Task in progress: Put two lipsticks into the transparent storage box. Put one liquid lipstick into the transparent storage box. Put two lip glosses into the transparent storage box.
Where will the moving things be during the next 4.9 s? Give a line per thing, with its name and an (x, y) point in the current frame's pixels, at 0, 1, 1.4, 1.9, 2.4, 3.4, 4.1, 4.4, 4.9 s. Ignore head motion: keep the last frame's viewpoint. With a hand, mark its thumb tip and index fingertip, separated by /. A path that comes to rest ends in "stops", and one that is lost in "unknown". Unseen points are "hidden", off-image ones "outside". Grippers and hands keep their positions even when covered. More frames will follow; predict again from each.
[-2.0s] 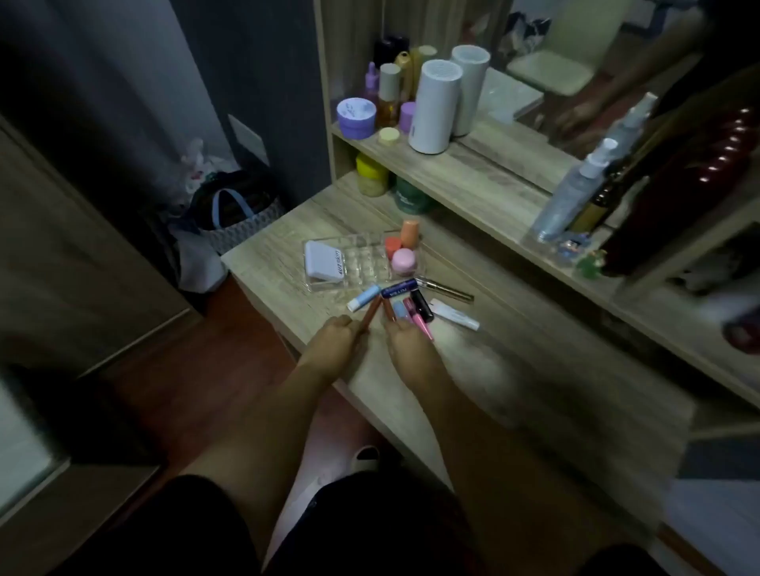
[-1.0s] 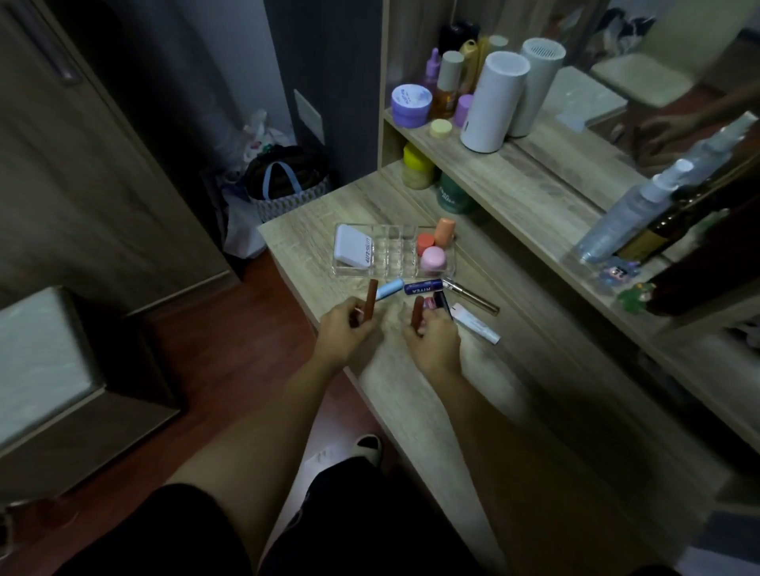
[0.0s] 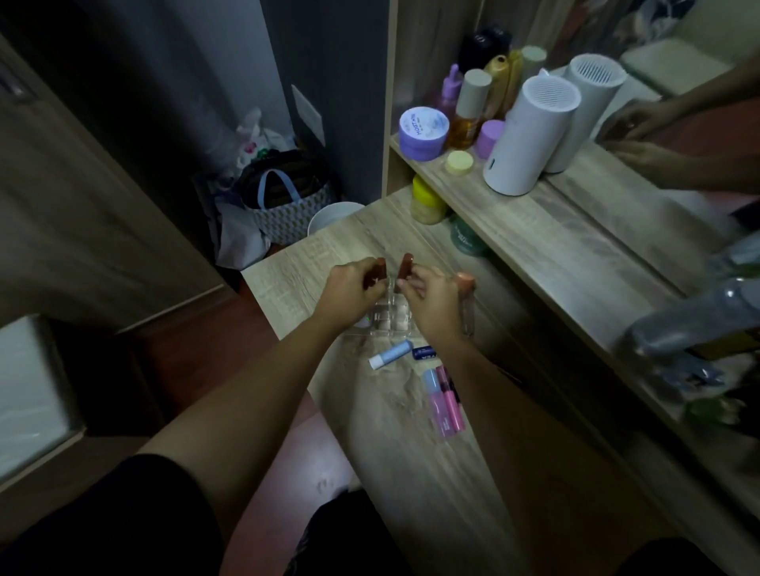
purple lip gloss with blue cap: (438, 401) (438, 401) (438, 401) (434, 416) (420, 376) (385, 294) stops
gold liquid lipstick with silver top: (501, 402) (501, 402) (501, 402) (499, 380) (514, 370) (427, 283) stops
pink lip gloss: (450, 399) (450, 399) (450, 399) (450, 399) (450, 399) (450, 399) (450, 399) (448, 389) (436, 405)
white lip gloss tube: (488, 392) (488, 392) (488, 392) (488, 392) (488, 392) (488, 392) (488, 392) (481, 387) (486, 420)
left hand: (383, 282)/(379, 274) (375, 286)/(367, 267) (430, 381)/(430, 377) (439, 406)/(429, 394) (420, 362)/(416, 350) (390, 297)/(380, 291) (404, 330)/(399, 332) (470, 425)/(466, 409) (451, 419)/(429, 403)
right hand: (402, 284)/(406, 270) (420, 295)/(423, 272) (501, 362)/(494, 353) (498, 372)/(493, 362) (491, 356)/(489, 338) (423, 292)/(424, 280) (440, 316)/(440, 299) (496, 396)/(493, 386) (489, 434)/(489, 423)

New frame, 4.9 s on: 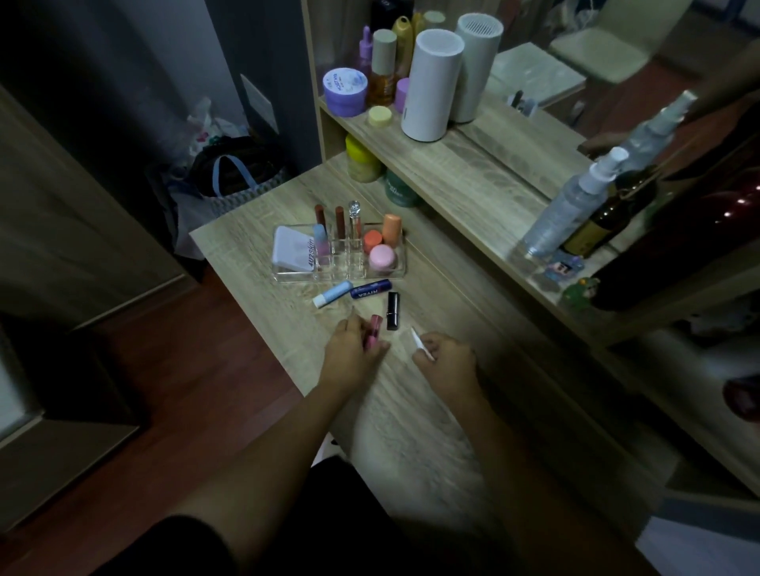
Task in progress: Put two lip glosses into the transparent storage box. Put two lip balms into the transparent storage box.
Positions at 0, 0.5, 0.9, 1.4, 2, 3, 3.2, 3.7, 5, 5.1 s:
pink lip gloss: (373, 331) (329, 285) (324, 236) (334, 233) stops
white lip gloss tube: (422, 344) (390, 294) (372, 245) (361, 248) (359, 251) (353, 236) stops
light blue lip balm: (332, 293) (332, 293) (332, 293) (332, 293) (332, 293) (336, 289) (318, 304) (309, 267) (321, 258) (321, 258)
dark blue lip balm: (370, 289) (370, 289) (370, 289) (370, 289) (370, 289) (358, 292) (346, 301) (344, 264) (338, 256) (338, 256)
left hand: (386, 341)/(368, 330) (329, 280)/(329, 263) (329, 232)/(326, 221) (332, 233)/(333, 214) (334, 236)/(325, 227) (323, 295)/(321, 298) (316, 313)/(309, 305) (314, 275)/(308, 268) (317, 278)/(312, 275) (327, 293)/(325, 291)
right hand: (419, 350)/(421, 344) (393, 284)/(385, 277) (381, 235)/(381, 223) (367, 238)/(365, 228) (368, 241)/(366, 233) (369, 293)/(362, 282) (358, 297)/(350, 290) (343, 275)/(350, 259) (370, 290)/(385, 279) (377, 306)/(399, 297)

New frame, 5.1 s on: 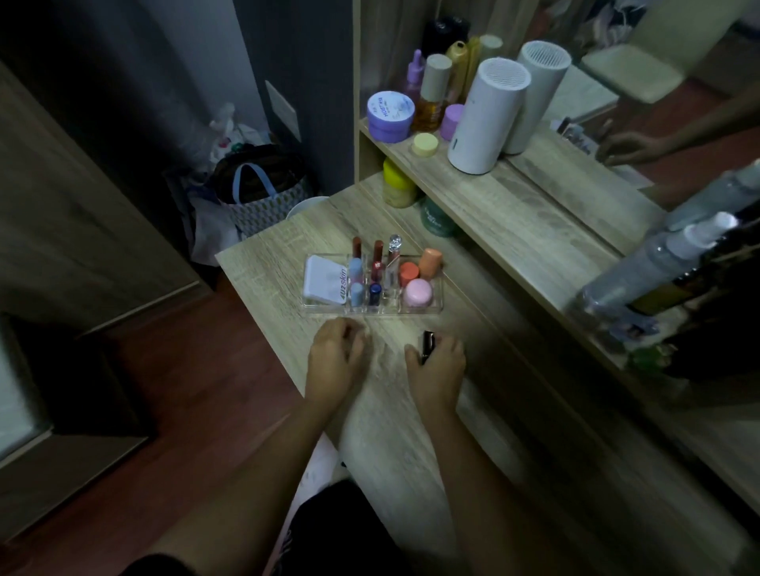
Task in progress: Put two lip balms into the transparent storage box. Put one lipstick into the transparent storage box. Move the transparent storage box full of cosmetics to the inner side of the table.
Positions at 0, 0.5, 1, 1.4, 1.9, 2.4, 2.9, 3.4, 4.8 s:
black lipstick: (427, 346) (422, 312) (396, 289) (392, 293) stops
transparent storage box: (373, 284) (373, 284) (373, 284) (373, 284) (373, 284) (374, 284) (371, 284) (418, 321) (590, 472)
left hand: (362, 333)/(358, 330) (381, 378)/(382, 339) (379, 382)/(380, 341) (380, 380)/(382, 339) (353, 341)/(343, 330) (346, 319)/(314, 286) (343, 311)/(323, 267) (382, 335)/(376, 278) (515, 442)/(535, 380)
right hand: (412, 347)/(435, 337) (418, 315)/(426, 296) (396, 297)/(405, 276) (394, 304)/(401, 280) (400, 305)/(411, 277) (399, 327)/(445, 282) (407, 320)/(432, 287) (446, 362)/(482, 336) (583, 522)/(629, 516)

